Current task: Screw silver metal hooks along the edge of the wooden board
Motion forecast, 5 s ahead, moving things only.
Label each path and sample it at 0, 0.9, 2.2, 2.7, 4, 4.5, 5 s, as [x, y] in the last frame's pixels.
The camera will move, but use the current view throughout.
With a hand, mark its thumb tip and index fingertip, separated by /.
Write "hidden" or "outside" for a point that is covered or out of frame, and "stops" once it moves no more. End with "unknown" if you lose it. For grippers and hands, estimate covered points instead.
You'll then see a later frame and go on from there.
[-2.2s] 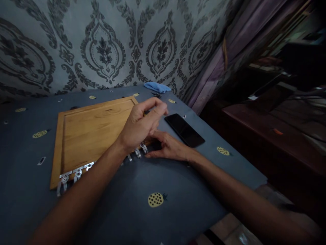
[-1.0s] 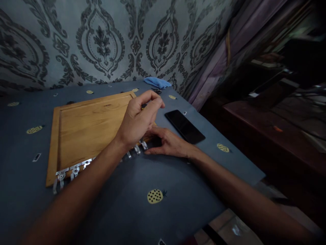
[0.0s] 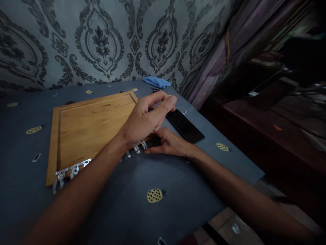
left hand: [191, 90]/[172, 111] [172, 75]/[160, 101] [184, 81]/[169, 111] [169, 55]/[161, 99] [178, 81]/[170, 106] [186, 75]/[172, 115] [178, 61]/[168, 106]

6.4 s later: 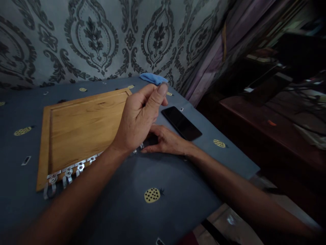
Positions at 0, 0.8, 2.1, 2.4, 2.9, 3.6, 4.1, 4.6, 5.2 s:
yellow and black screwdriver: hidden hidden [140, 126] [142, 115] [144, 118] [140, 111] [142, 111] [145, 111] [145, 110]
left hand: [169, 82]/[164, 108] [176, 78]/[165, 105] [162, 68]/[156, 99] [166, 72]/[155, 97] [169, 88]/[160, 92] [154, 104]/[149, 99] [150, 109]/[149, 101] [145, 113]/[150, 101] [148, 111]/[154, 105]

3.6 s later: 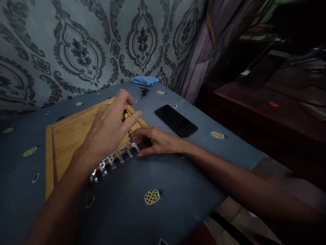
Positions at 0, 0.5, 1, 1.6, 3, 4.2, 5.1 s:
left hand: [138, 111]/[133, 107] [135, 115]/[133, 108] [132, 120]/[133, 109] [133, 118]/[137, 111] [134, 121]/[138, 116] [130, 120]/[138, 110] [132, 119]/[137, 117]

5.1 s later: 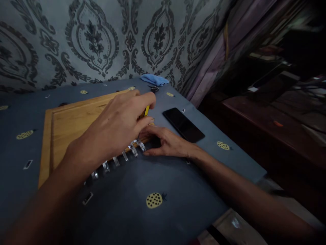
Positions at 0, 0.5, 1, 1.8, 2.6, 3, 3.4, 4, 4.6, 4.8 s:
yellow and black screwdriver: [146, 114] [144, 114] [145, 113] [141, 115] [139, 117] [137, 115] [134, 114] [135, 115] stops
left hand: [147, 115]/[152, 114] [149, 116]/[154, 110] [146, 116]/[154, 108] [146, 120]/[145, 115] [146, 122]/[145, 119] [143, 120]/[141, 113] [139, 119]/[136, 108] [140, 120]/[138, 107] [144, 119]/[141, 113] [147, 119]/[143, 119]

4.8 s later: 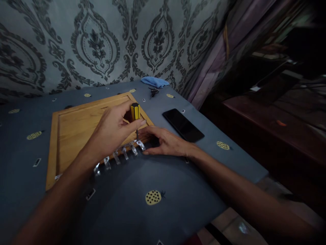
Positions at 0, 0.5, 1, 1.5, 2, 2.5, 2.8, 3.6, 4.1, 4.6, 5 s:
left hand: [145, 120]/[141, 120] [138, 120]/[138, 100] [134, 118]/[138, 98] [136, 120]/[141, 104] [142, 121]/[144, 109] [134, 120]/[142, 105] [133, 117]/[142, 103] [134, 119]/[143, 106] [141, 121]/[148, 109] [140, 121]/[148, 110] [134, 123]/[147, 106]

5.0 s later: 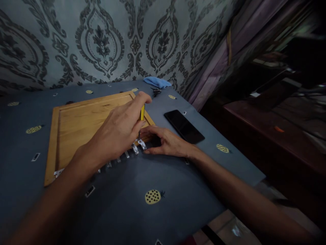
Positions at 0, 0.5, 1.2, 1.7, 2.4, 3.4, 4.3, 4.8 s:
left hand: [138, 121]/[151, 104] [141, 119]/[151, 110] [138, 121]/[152, 110] [146, 121]/[154, 112] [146, 121]/[154, 110] [135, 117]/[147, 103] [136, 114]/[144, 102] [137, 116]/[144, 104]

